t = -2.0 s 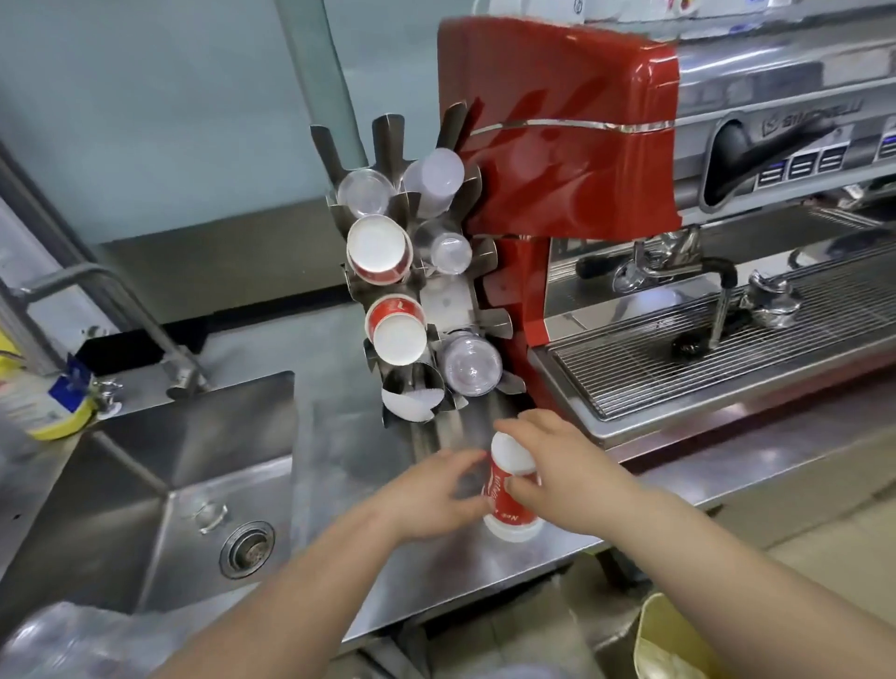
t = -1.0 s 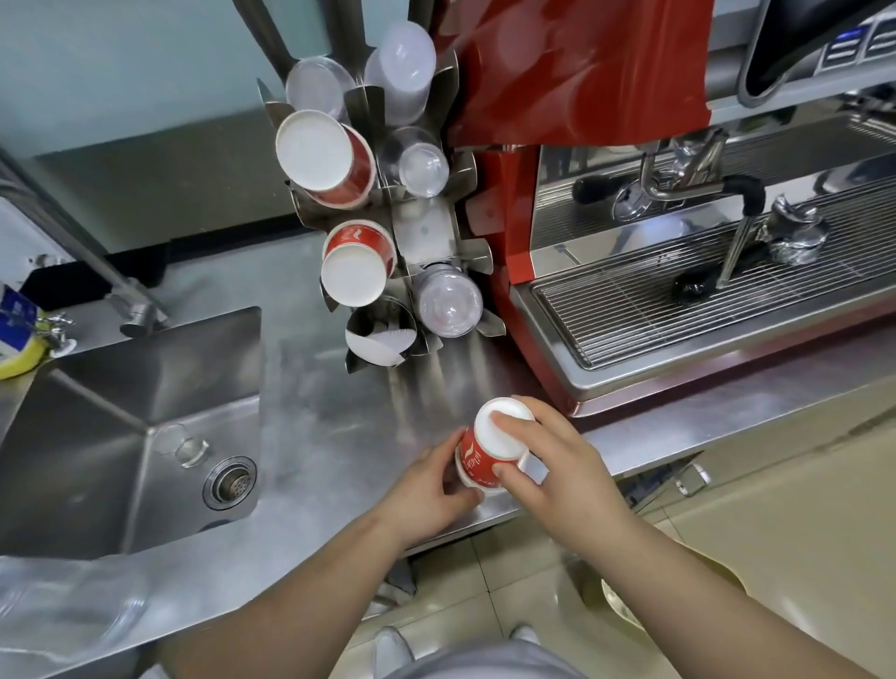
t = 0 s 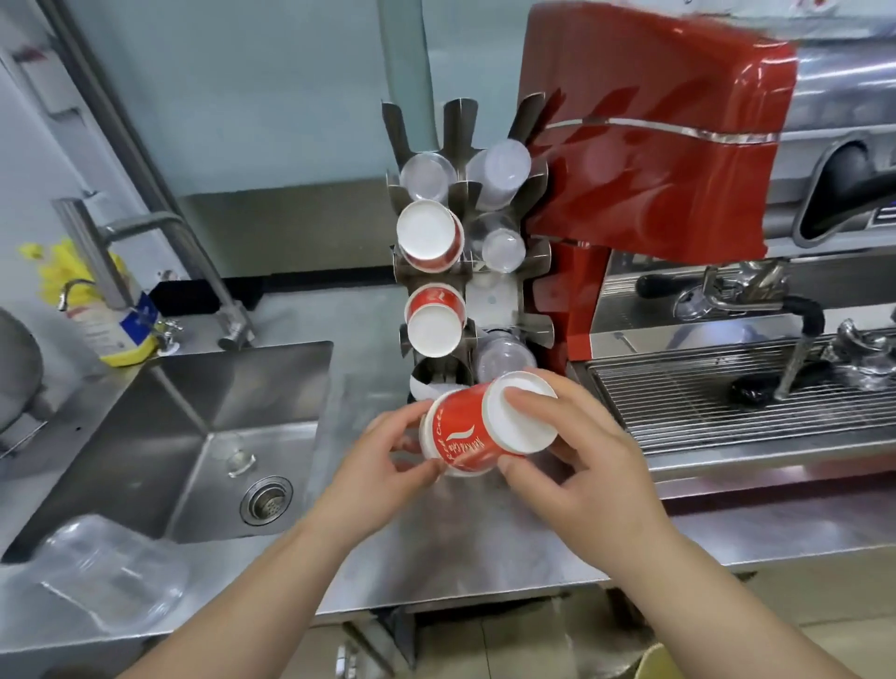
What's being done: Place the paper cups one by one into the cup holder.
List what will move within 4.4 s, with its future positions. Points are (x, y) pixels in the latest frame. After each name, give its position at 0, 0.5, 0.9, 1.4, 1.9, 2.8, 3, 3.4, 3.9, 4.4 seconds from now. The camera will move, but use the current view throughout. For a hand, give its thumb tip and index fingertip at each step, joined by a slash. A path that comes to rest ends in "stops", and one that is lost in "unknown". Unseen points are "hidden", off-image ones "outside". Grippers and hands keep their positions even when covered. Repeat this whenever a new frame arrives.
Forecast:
red and white paper cup stack: (483, 424) (437, 364) (416, 363) (393, 341) (400, 321) (425, 303) (426, 300) (425, 304) (422, 311) (416, 316)
left hand: (437, 466)/(443, 404) (416, 397)/(410, 327) (423, 392)/(403, 315) (417, 386)/(388, 297) (422, 371)/(395, 290) (423, 350)/(414, 290) (425, 347)/(414, 287) (424, 348)/(414, 289) (414, 348)/(409, 299) (406, 353)/(410, 305)
right hand: (508, 457)/(505, 396) (455, 412)/(447, 355) (447, 418)/(421, 388) (428, 398)/(404, 368) (427, 373)/(410, 346) (435, 352)/(422, 325) (436, 345)/(424, 321) (430, 356)/(424, 327) (431, 365)/(420, 334) (433, 355)/(409, 325)

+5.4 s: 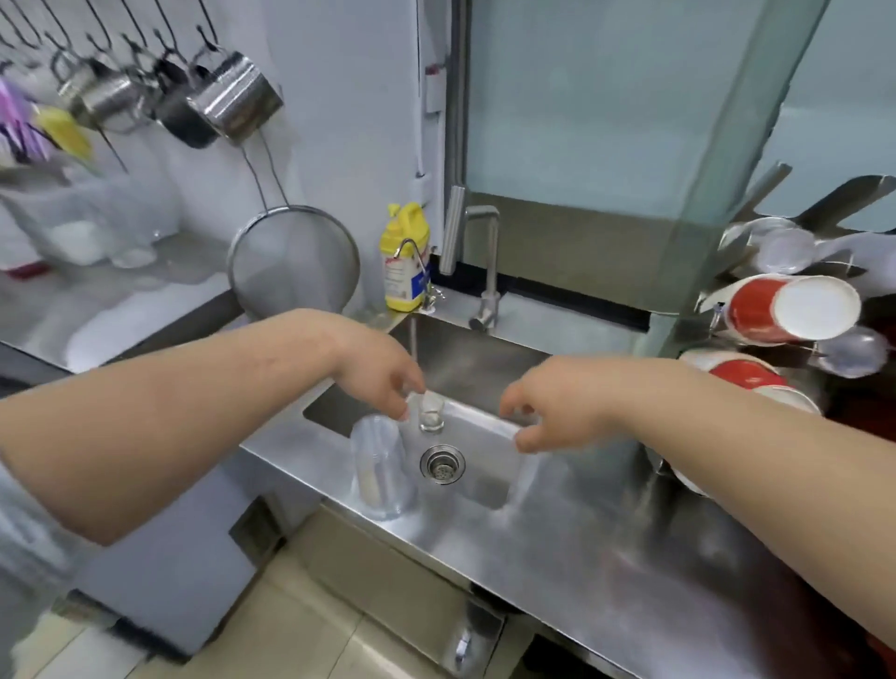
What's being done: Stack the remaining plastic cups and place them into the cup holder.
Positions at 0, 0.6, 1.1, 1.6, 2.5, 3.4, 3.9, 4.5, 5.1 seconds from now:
clear plastic cup stack: (381, 466) (381, 466) (368, 471) (417, 494) (587, 493) outside outside outside outside
left hand: (409, 414)/(425, 390) (333, 474)/(342, 434) (359, 506)/(364, 478) (389, 521)/(392, 460) (538, 508)/(552, 436) outside outside (894, 327)/outside outside
right hand: (508, 436)/(490, 410) (365, 447)/(359, 391) (362, 467)/(353, 420) (422, 527)/(421, 469) (598, 532)/(619, 456) outside outside outside outside

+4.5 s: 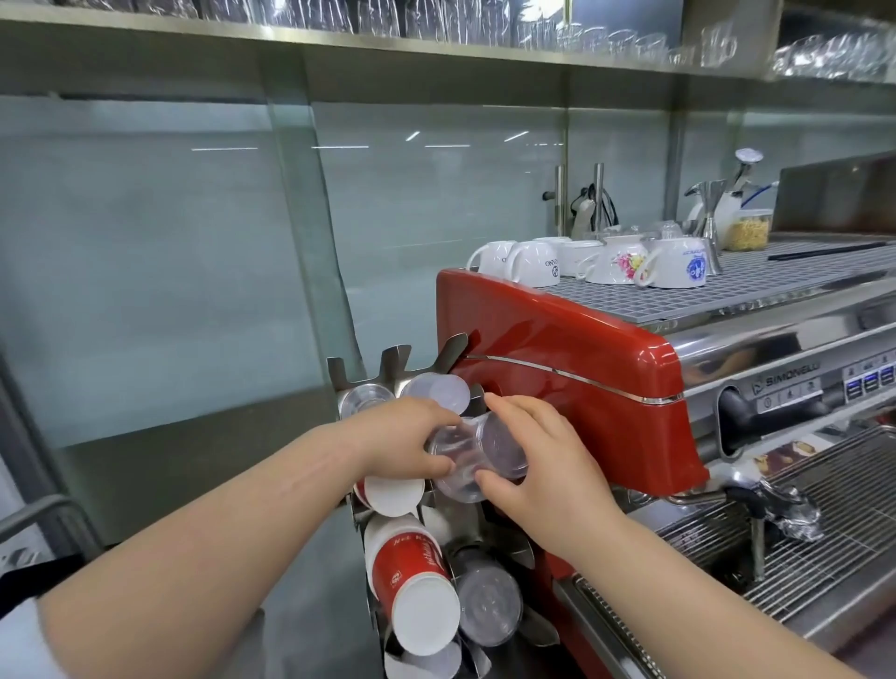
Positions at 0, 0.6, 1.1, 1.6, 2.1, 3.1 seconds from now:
clear plastic cup stack: (480, 449) (473, 436) (463, 439) (458, 448) (452, 455) (445, 456)
left hand: (450, 463)/(464, 432) (458, 451)/(457, 432) (449, 446)/(467, 419) (438, 447)/(459, 428) (439, 444)/(452, 446) (424, 443)/(429, 439)
right hand: (479, 472)/(484, 391) (471, 455)/(475, 384) (452, 467)/(472, 399) (450, 474)/(469, 405) (445, 480)/(457, 423) (449, 468)/(462, 453)

